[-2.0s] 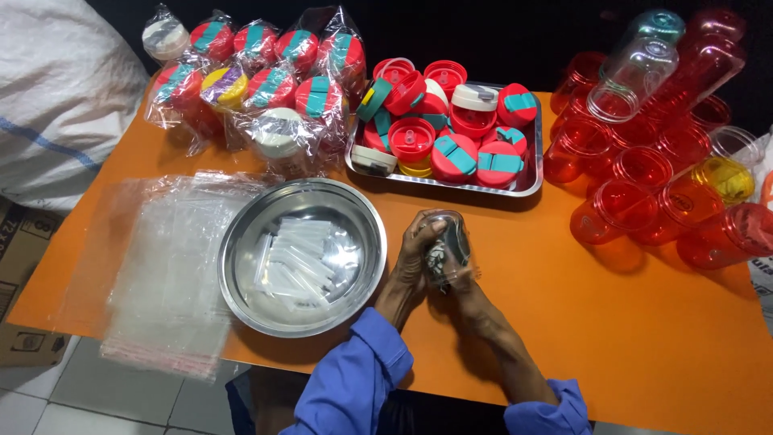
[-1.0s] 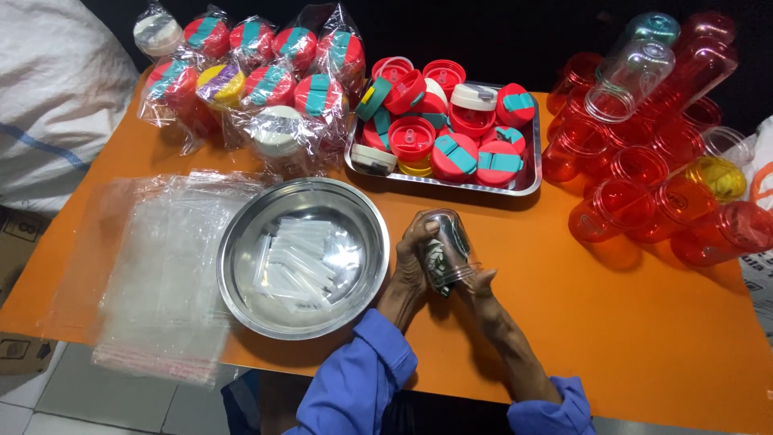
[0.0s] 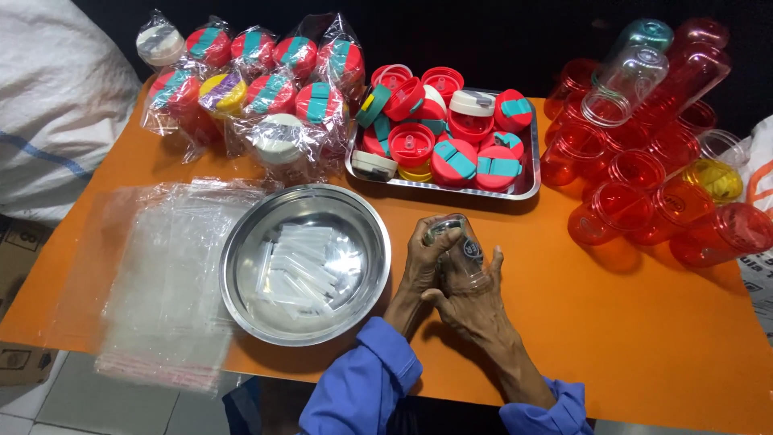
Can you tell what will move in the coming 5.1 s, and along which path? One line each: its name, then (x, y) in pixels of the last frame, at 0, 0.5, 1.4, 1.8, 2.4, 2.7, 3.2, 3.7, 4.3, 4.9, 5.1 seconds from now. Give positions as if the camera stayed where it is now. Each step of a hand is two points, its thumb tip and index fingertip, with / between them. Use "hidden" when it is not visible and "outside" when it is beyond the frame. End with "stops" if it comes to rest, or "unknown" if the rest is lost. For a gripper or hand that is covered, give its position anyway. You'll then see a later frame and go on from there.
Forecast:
clear plastic tumbler: (459, 251) (457, 251) (462, 251) (462, 249) (459, 246) (449, 245) (452, 236) (446, 240) (453, 248) (464, 249) (452, 242)
green and white patterned cloth: (452, 256) (452, 258) (453, 255) (454, 259) (454, 260) (465, 282) (474, 259) (451, 241) (481, 219) (481, 208) (475, 224)
left hand: (461, 233)/(450, 218) (445, 229)/(451, 220) (451, 226)/(456, 220) (444, 227)/(454, 215) (458, 225)/(454, 217) (440, 218)/(439, 214) (435, 217)/(451, 214) (441, 213)/(464, 218) (444, 212)/(453, 213) (458, 226)/(461, 216) (451, 221)/(441, 217)
right hand: (413, 293)/(434, 244) (477, 273)/(437, 250) (415, 301)/(437, 238) (424, 286)/(442, 236) (462, 267)/(445, 250) (458, 269)/(450, 294) (468, 299)/(444, 256) (421, 257)/(425, 221) (464, 215)/(451, 225) (474, 206)/(461, 235) (467, 224)/(461, 258)

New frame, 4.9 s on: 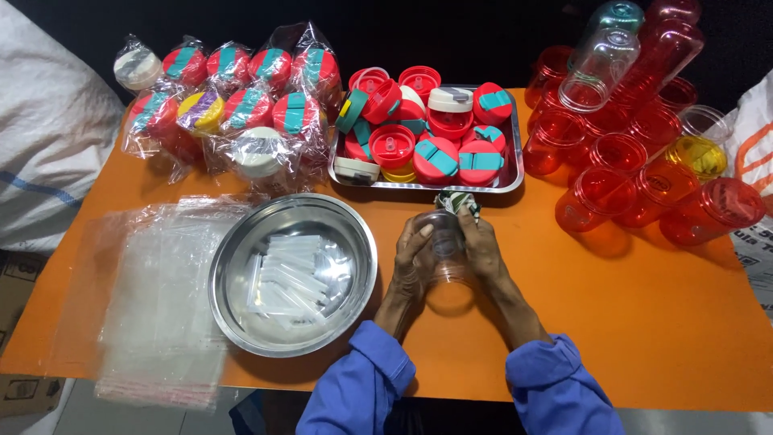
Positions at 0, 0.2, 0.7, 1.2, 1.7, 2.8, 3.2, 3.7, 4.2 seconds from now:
clear plastic tumbler: (443, 247) (432, 241) (442, 246) (429, 250) (431, 248) (423, 239) (423, 236) (436, 233) (441, 235)
green and white patterned cloth: (459, 204) (455, 220) (464, 206) (441, 225) (441, 223) (451, 263) (479, 268) (587, 280) (594, 286)
left hand: (435, 224)/(439, 214) (428, 220)/(420, 217) (432, 223)/(430, 213) (418, 221)/(422, 213) (430, 227)/(425, 213) (399, 217)/(405, 223) (392, 220)/(402, 218) (407, 219)/(429, 217) (413, 219)/(435, 224)
right hand: (452, 203)/(443, 233) (446, 221)/(445, 255) (451, 205)/(439, 232) (434, 245)/(426, 211) (441, 232)/(438, 204) (463, 235)/(439, 247) (478, 258)/(471, 282) (565, 304)/(598, 269) (491, 307)/(545, 250)

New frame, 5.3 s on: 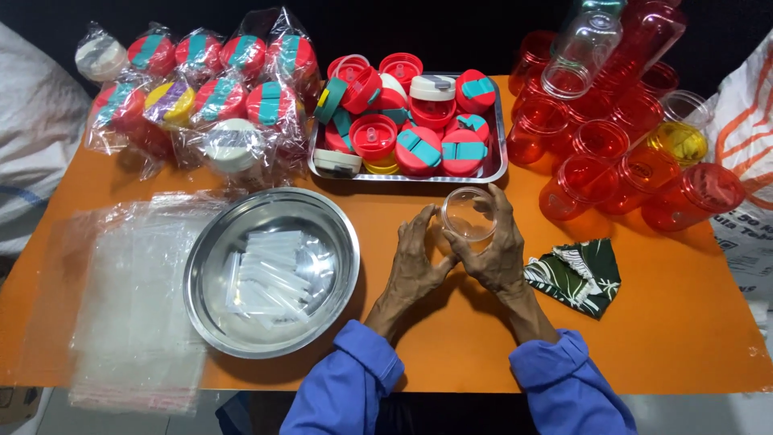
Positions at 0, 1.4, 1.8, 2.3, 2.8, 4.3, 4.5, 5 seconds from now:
white lid with grey flip tab: (336, 163) (336, 163) (336, 163) (336, 163) (336, 163) (337, 150) (345, 147) (363, 163)
left hand: (457, 258)/(436, 207) (453, 259)/(444, 217) (451, 256)/(443, 222) (435, 241)/(427, 214) (399, 231)/(380, 206) (390, 228)/(363, 208) (388, 228)/(364, 205) (362, 217)/(367, 202)
right hand: (445, 230)/(491, 183) (451, 239)/(506, 186) (446, 244)/(506, 189) (464, 254)/(526, 198) (352, 210)/(352, 179) (343, 165)/(354, 148) (349, 161)/(365, 150) (364, 183)/(382, 173)

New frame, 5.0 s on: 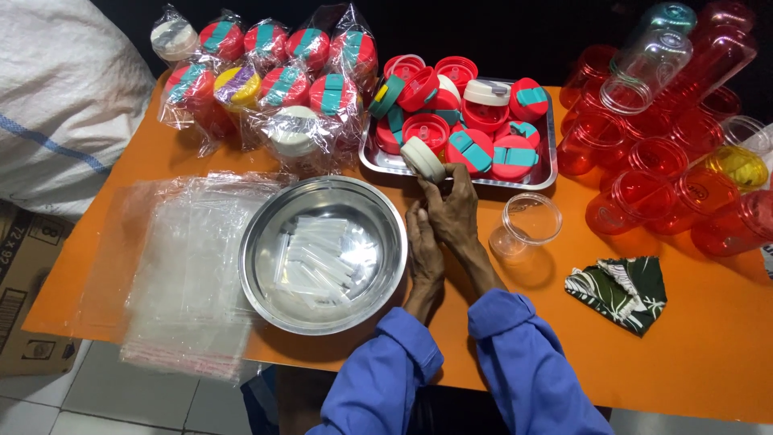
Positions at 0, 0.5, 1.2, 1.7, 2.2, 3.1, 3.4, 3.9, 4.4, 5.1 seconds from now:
green and white patterned cloth: (620, 292) (620, 292) (620, 292) (621, 289) (586, 318) (482, 302) (476, 293) (466, 312) (476, 307) (494, 292)
white lid with grey flip tab: (423, 160) (434, 208) (450, 230) (453, 237) (459, 281) (459, 299) (454, 311) (457, 318) (459, 303) (467, 321)
left hand: (417, 212)/(421, 198) (410, 213)/(435, 205) (423, 215)/(450, 214) (425, 223)/(463, 223) (426, 254)/(474, 270) (464, 301)/(470, 273) (439, 285)/(470, 299) (445, 278)/(482, 311) (463, 311)/(450, 273) (462, 280)/(470, 312)
right hand: (422, 179)/(440, 171) (445, 235)/(450, 226) (515, 281)/(523, 275) (578, 294)/(602, 269) (590, 345)/(573, 307) (482, 303)/(478, 286) (477, 328)/(458, 298) (461, 324)/(453, 304) (484, 300)/(472, 303) (516, 287)/(492, 282)

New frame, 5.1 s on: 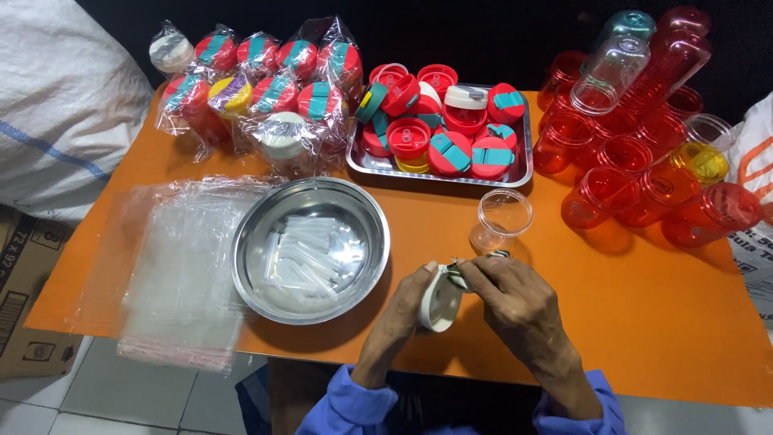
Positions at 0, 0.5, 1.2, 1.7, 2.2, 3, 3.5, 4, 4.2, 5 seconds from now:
green and white patterned cloth: (465, 273) (455, 283) (468, 276) (443, 289) (434, 304) (446, 280) (432, 284) (456, 279) (424, 305) (411, 281)
white lid with grey flip tab: (440, 298) (434, 280) (435, 284) (436, 284) (425, 259) (430, 261) (429, 261) (423, 260) (418, 264) (426, 275)
left hand: (434, 261)/(444, 291) (410, 254)/(442, 287) (420, 253)/(450, 273) (425, 259)/(446, 256) (407, 252)/(427, 259) (410, 233)/(447, 241) (424, 279)/(447, 242) (401, 262)/(421, 239) (375, 245)/(424, 235) (391, 254)/(441, 245)
right hand: (484, 267)/(461, 262) (462, 301)/(449, 283) (497, 260)/(480, 249) (457, 269)/(442, 265) (430, 297)/(448, 294) (459, 267)/(459, 265) (450, 286)/(441, 262) (473, 285)/(469, 263) (453, 299)/(434, 272) (417, 282)/(409, 263)

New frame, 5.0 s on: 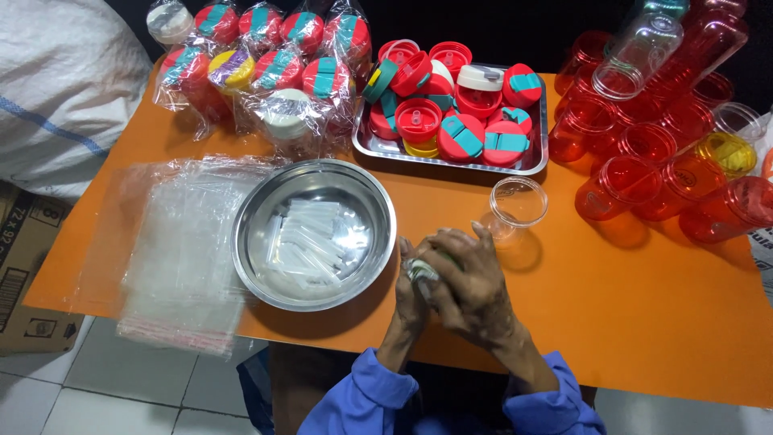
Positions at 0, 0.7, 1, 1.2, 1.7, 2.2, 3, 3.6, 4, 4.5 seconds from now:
green and white patterned cloth: (422, 271) (462, 259) (453, 290) (433, 292) (446, 262) (451, 283) (570, 269) (571, 281) stops
white lid with grey flip tab: (435, 264) (444, 275) (438, 256) (439, 256) (441, 277) (438, 261) (448, 251) (447, 256) (440, 258) (436, 254)
left hand: (399, 242)/(452, 234) (418, 251)/(457, 240) (396, 238)/(445, 232) (397, 238)/(452, 240) (409, 241)/(464, 228) (403, 240)/(439, 248) (486, 256)/(442, 221) (472, 264)/(442, 218) (451, 286)/(418, 234) (451, 277)/(415, 234)
right hand: (427, 272)/(418, 253) (475, 234)/(461, 225) (472, 279)/(460, 255) (433, 302)/(422, 277) (444, 230)/(434, 225) (461, 286)/(451, 254) (584, 254)/(605, 248) (472, 280)/(464, 259) (458, 297)/(465, 282) (456, 300)/(455, 276)

